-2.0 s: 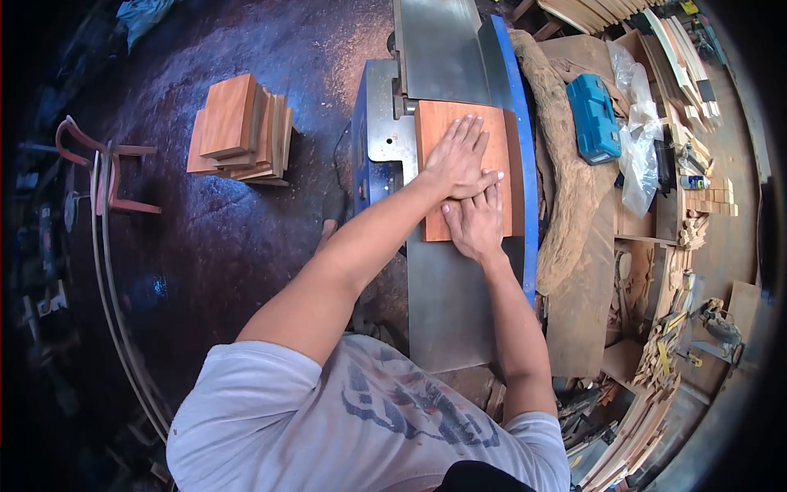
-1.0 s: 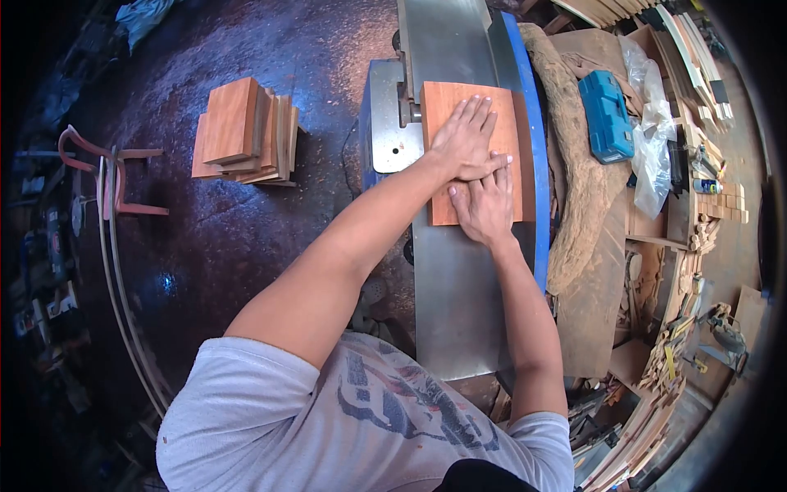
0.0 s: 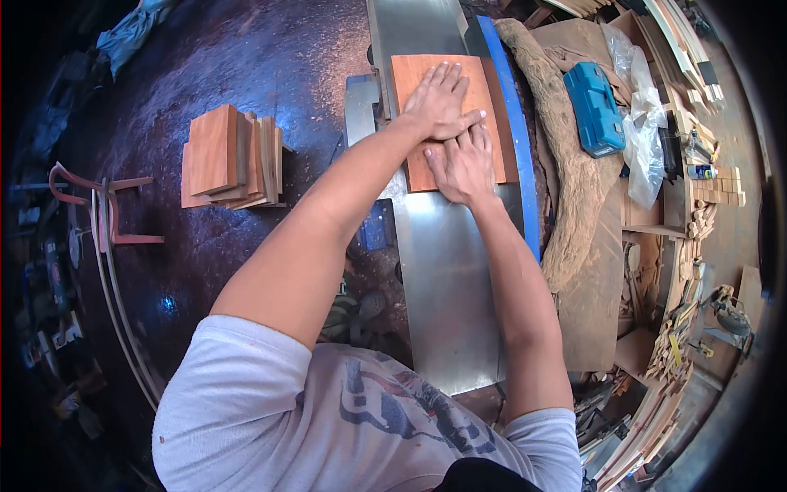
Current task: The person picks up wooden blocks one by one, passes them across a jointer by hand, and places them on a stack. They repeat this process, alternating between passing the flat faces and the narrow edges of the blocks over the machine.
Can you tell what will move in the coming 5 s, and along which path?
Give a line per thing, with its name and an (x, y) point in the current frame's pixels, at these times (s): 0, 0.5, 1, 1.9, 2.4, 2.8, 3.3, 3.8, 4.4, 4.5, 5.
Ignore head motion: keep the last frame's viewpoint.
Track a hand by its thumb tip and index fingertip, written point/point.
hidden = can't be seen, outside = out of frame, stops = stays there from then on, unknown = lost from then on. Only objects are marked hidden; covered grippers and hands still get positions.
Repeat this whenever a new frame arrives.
reddish-brown wooden block: (448, 121) (442, 97) (438, 79) (380, 14) (203, 153) (266, 298) (493, 356) (518, 290) (507, 179) (506, 170) (496, 114)
right hand: (429, 153)/(446, 129) (425, 124)/(442, 104) (421, 104)/(439, 84) (328, 44)/(343, 24) (426, 344)/(427, 328) (407, 425)/(420, 401) (489, 419)/(528, 391) (516, 350)/(559, 320) (522, 230)/(545, 185) (519, 220)/(545, 175) (508, 153)/(530, 108)

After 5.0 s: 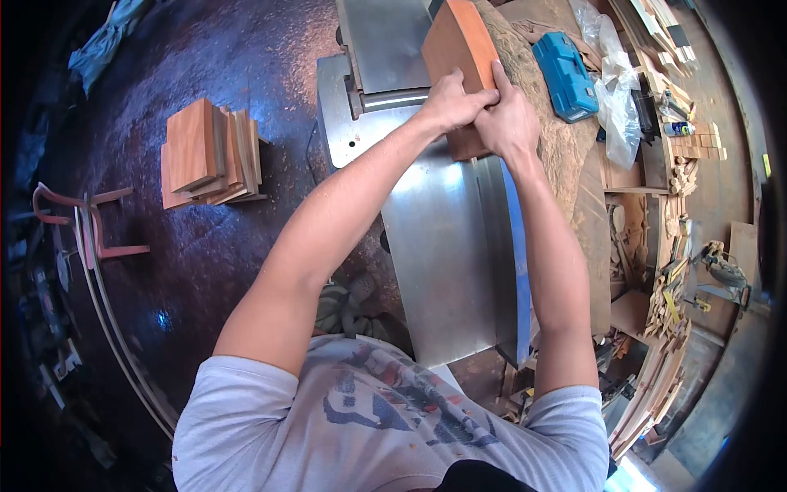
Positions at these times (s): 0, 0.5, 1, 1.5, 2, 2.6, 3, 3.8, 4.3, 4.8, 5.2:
reddish-brown wooden block: (465, 74) (447, 40) (434, 5) (486, 195) (504, 254) (488, 152) (482, 128) (461, 71) (449, 44) (435, 9) (432, 3)
left hand: (497, 95)/(465, 84) (478, 41)/(451, 40) (460, 0)/(440, 8) (508, 278)/(477, 212) (527, 316)/(493, 265) (519, 201)/(473, 157) (514, 174)/(468, 132) (491, 88)/(457, 67) (476, 45)/(449, 37) (463, 9)/(446, 13) (400, 6)/outside
right hand: (480, 108)/(498, 65) (464, 52)/(477, 16) (449, 12)/outside (505, 274)/(536, 224) (511, 312)/(534, 284) (508, 203)/(517, 160) (504, 176)/(510, 133) (475, 100)/(488, 62) (465, 56)/(472, 26) (450, 21)/outside (438, 10)/outside

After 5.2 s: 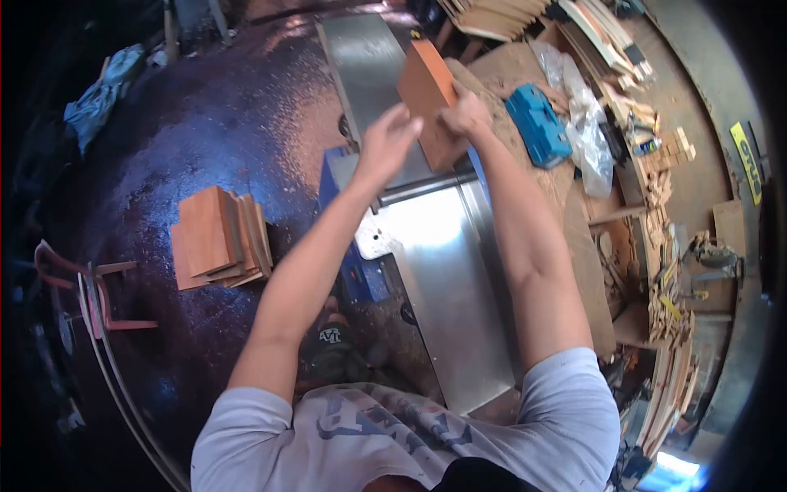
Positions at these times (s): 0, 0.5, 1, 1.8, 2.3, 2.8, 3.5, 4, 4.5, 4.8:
reddish-brown wooden block: (433, 103) (392, 346) (511, 332) (490, 245) (482, 221) (474, 199) (457, 164) (450, 144) (441, 126) (434, 109)
left hand: (419, 123)/(403, 108) (376, 446)/(367, 396) (480, 387)/(456, 345) (515, 265)/(474, 235) (507, 238)/(466, 211) (495, 208)/(465, 189) (477, 155)/(459, 155) (468, 132)/(447, 132) (458, 113)/(438, 113) (453, 99)/(434, 100)
right hand: (440, 111)/(455, 80) (469, 340)/(435, 312) (523, 364)/(544, 329) (504, 281)/(521, 241) (497, 253)/(512, 215) (490, 232)/(503, 190) (475, 183)/(481, 149) (465, 156)/(473, 127) (456, 136)/(469, 107) (447, 119)/(462, 94)

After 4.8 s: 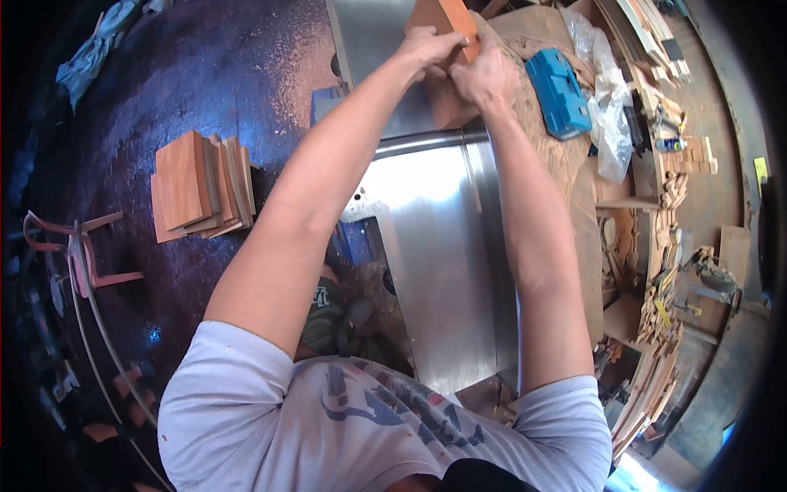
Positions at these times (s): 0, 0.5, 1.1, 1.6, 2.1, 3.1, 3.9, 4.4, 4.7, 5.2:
reddish-brown wooden block: (445, 52) (390, 64) (157, 331) (153, 206) (159, 199) hidden hidden (155, 208) stops
reddish-brown wooden block: hidden hidden hidden hidden hidden outside outside (413, 469) (444, 377) (460, 329)
left hand: (470, 42)/(447, 42) (248, 266)/(250, 235) (151, 338)/(156, 334) (147, 210)/(150, 210) (160, 206)/(159, 202) (261, 377)/(259, 363) (247, 350)/(244, 345) (354, 442)/(364, 407) (405, 385)/(402, 335) (424, 358)/(420, 312)
right hand: (461, 65)/(483, 39) (437, 80)/(453, 17) (321, 367)/(332, 341) (303, 381)/(315, 370) (293, 375)/(307, 364) outside/(306, 489) outside outside (441, 410)/(434, 394) (448, 389)/(457, 377)

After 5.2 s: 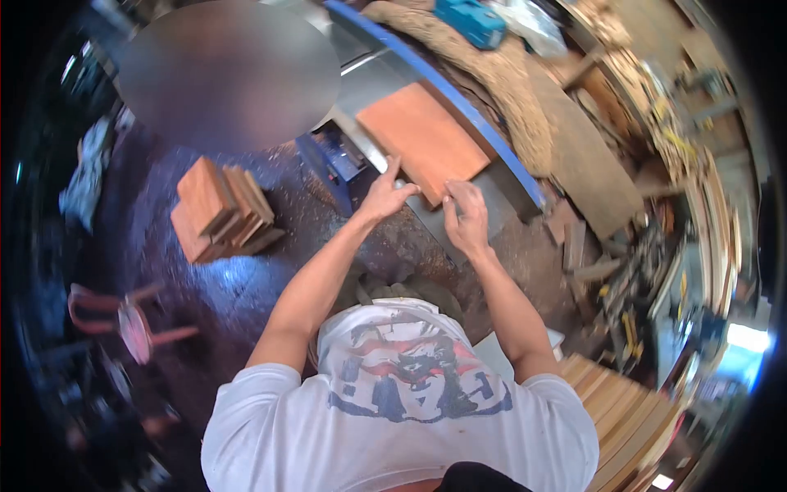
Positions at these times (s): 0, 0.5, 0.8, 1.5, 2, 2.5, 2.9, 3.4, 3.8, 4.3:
reddish-brown wooden block: (422, 140) (412, 135) (407, 122) (376, 91) (365, 84) (354, 72) (345, 65) (337, 57) (330, 51) (324, 46)
left hand: (415, 190)/(396, 159) (427, 133)/(418, 124) (417, 109)/(406, 97) (375, 76)/(371, 67) (367, 69)/(361, 59) (355, 59)/(352, 50) (346, 50)/(343, 43) (337, 41)/(334, 36) (330, 36)/(328, 30) (324, 31)/(323, 27)
right hand: (448, 200)/(449, 184) (423, 173)/(425, 138) (416, 157)/(415, 125) (383, 117)/(381, 92) (371, 105)/(370, 84) (363, 81)/(359, 75) (351, 71)/(349, 64) (338, 64)/(339, 56) (331, 58)/(332, 51) (323, 53)/(326, 46)

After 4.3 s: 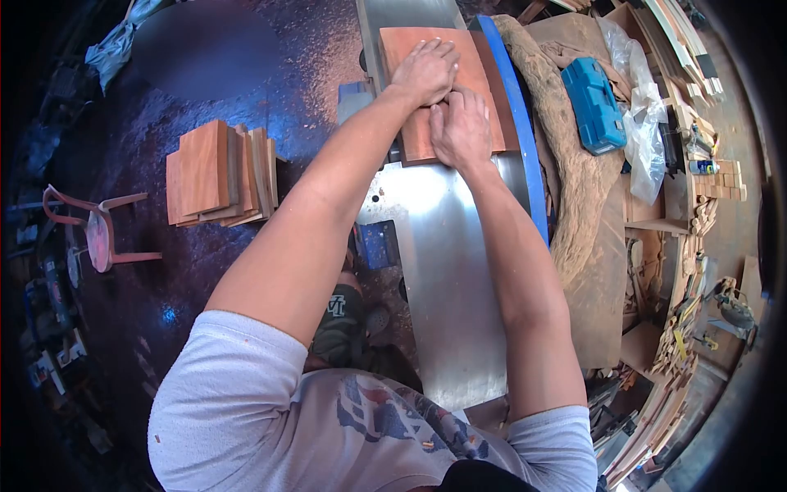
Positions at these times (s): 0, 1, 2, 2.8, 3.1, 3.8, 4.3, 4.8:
reddish-brown wooden block: (441, 91) (386, 29) (454, 337) (473, 289) (466, 246) (463, 220) (463, 218) (462, 211)
left hand: (454, 65)/(455, 54) (360, 10)/(346, 29) (417, 318)/(416, 299) (506, 278)/(497, 235) (506, 236)/(489, 187) unknown
right hand: (435, 108)/(446, 98) (362, 40)/(374, 30) (461, 400)/(473, 374) (451, 327)/(472, 301) (452, 288)/(468, 261) (451, 261)/(466, 232) (451, 256)/(467, 229) (450, 251)/(466, 223)

